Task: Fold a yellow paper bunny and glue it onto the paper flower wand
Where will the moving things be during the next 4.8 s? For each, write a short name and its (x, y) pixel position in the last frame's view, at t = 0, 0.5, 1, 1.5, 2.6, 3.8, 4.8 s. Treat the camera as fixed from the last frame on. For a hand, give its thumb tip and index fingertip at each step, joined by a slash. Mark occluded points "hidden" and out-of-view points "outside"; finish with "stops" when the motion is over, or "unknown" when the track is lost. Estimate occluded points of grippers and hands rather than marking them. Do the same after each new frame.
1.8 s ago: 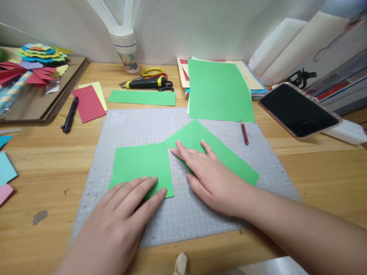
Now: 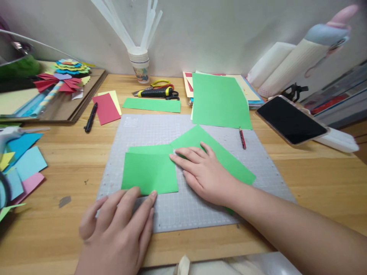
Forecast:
folded green paper square: (150, 170) (149, 171) (149, 171) (149, 171) (149, 171) (148, 171) (131, 158)
left hand: (150, 216)/(155, 196) (113, 226)/(115, 213) (146, 218)/(157, 197) (146, 221)/(151, 201) (154, 217)/(161, 201) (145, 175)/(142, 159) (123, 177)/(125, 169)
right hand: (186, 171)/(169, 158) (186, 171)/(170, 159) (185, 173)/(169, 159) (168, 206)/(152, 202) (193, 202)/(179, 198) (171, 200)/(155, 185) (176, 204)/(157, 185)

